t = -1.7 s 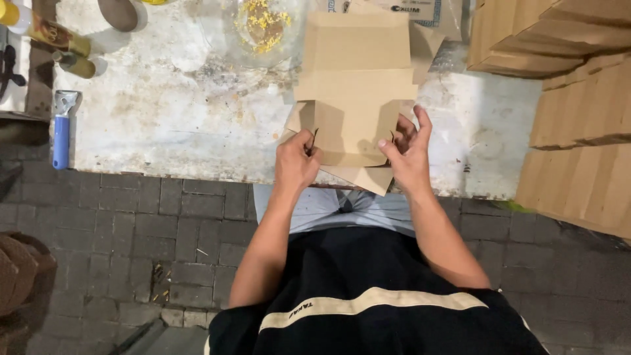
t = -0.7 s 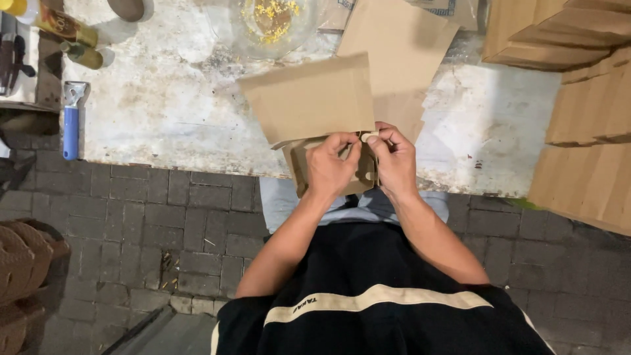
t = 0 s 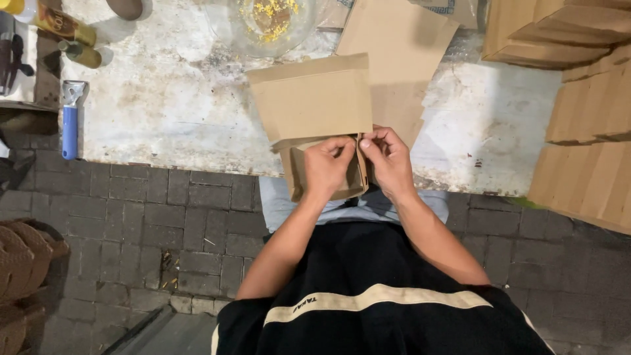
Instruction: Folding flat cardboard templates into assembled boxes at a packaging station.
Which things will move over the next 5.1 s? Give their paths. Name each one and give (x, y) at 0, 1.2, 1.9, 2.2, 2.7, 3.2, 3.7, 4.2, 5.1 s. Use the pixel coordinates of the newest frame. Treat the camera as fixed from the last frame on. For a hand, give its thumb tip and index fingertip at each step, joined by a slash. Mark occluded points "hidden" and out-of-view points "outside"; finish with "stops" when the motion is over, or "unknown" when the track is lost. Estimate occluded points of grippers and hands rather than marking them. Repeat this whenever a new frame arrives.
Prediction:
brown cardboard box template: (317, 126) (381, 122) (397, 154) (404, 157) (375, 145) (371, 142) (356, 117) (343, 116) (330, 138)
left hand: (352, 145)/(353, 139) (364, 170)/(362, 161) (369, 154)/(366, 156) (378, 159)/(377, 153) (311, 127)/(279, 99) (338, 135)/(335, 131) (396, 160)/(374, 143) (356, 145)/(358, 145) (369, 155)/(372, 161)
right hand: (363, 141)/(365, 137) (393, 126)/(397, 132) (380, 147)/(378, 148) (380, 148)/(386, 144) (402, 150)/(421, 140) (416, 132)/(410, 132) (389, 151)/(399, 140) (376, 148)/(380, 145) (374, 158)/(383, 151)

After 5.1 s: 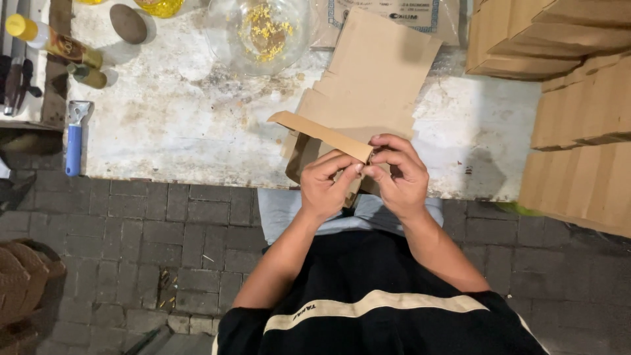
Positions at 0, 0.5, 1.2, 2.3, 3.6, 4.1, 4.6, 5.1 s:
brown cardboard box template: (323, 146) (340, 143) (380, 129) (402, 140) (335, 121) (436, 117) (506, 103) (506, 103)
left hand: (361, 162)/(363, 167) (347, 152)/(352, 147) (365, 158)/(367, 158) (371, 156)/(372, 157) (335, 163)/(330, 164) (390, 171)/(400, 161) (378, 196)/(382, 176) (379, 173)/(373, 174)
right hand: (365, 164)/(374, 158) (377, 150)/(388, 139) (378, 157)/(386, 141) (380, 152)/(387, 134) (342, 164)/(347, 142) (434, 146)/(446, 152) (501, 131)/(506, 136) (434, 170)/(445, 153)

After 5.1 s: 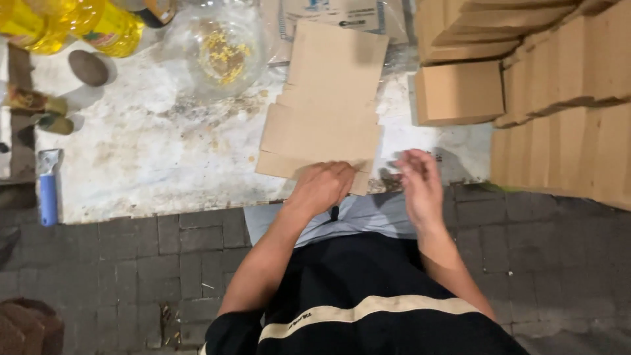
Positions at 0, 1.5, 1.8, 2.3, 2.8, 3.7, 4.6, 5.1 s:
brown cardboard box template: (325, 108) (293, 120) (276, 120) (334, 109) (346, 95) (336, 99) (332, 101) (326, 108)
left hand: (352, 177)/(347, 179) (347, 177)/(344, 169) (339, 170)/(336, 159) (330, 181)/(314, 164) (318, 161)/(314, 161) (338, 167)/(337, 167) (335, 170)/(334, 173) (326, 178)/(323, 182)
right hand: (404, 166)/(412, 148) (356, 170)/(362, 157) (344, 177)/(342, 170) (394, 151)/(400, 153) (400, 143)/(403, 138) (350, 171)/(351, 162) (346, 173)/(347, 169) (336, 190)/(323, 166)

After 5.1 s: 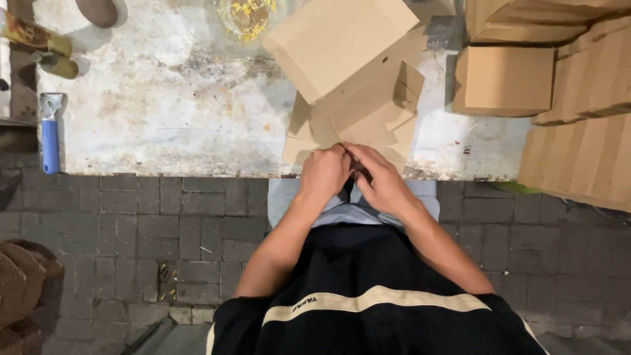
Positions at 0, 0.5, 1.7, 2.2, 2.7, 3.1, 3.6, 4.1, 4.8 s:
brown cardboard box template: (357, 79) (367, 94) (324, 137) (325, 128) (311, 140) (344, 122) (385, 125) (414, 149) (404, 165)
left hand: (345, 156)/(341, 160) (315, 146)/(306, 140) (367, 162)/(366, 159) (363, 159)/(365, 161) (349, 157)/(352, 153) (342, 159)/(348, 151) (357, 155)/(322, 136) (365, 166)/(363, 165) (374, 164)/(379, 160)
right hand: (356, 170)/(347, 143) (394, 145)/(425, 100) (373, 143)/(373, 154) (368, 150)/(371, 162) (368, 148)/(365, 153) (378, 156)/(383, 152) (372, 163)/(378, 147) (389, 154)/(397, 148) (389, 161)/(401, 160)

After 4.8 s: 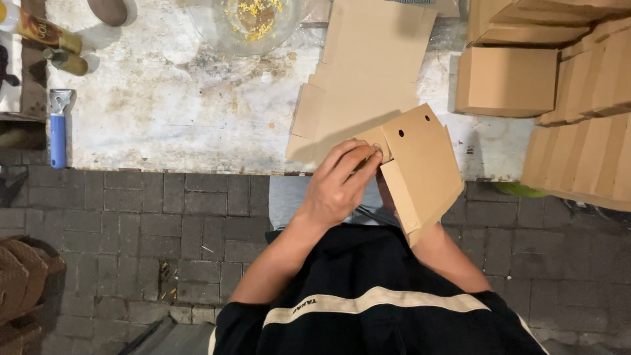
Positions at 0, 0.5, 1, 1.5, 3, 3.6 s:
brown cardboard box template: (406, 163) (378, 151) (371, 142) (358, 130) (325, 135) (354, 149)
left hand: (377, 161)/(381, 157) (330, 140)/(330, 130) (335, 142)/(327, 105) (342, 119)/(292, 93) (367, 160)/(367, 162) (306, 128)/(297, 119)
right hand: (392, 160)/(403, 159) (409, 164)/(425, 170) (413, 146)/(428, 101) (394, 135)/(407, 121) (371, 159)/(376, 155) (415, 129)/(417, 128)

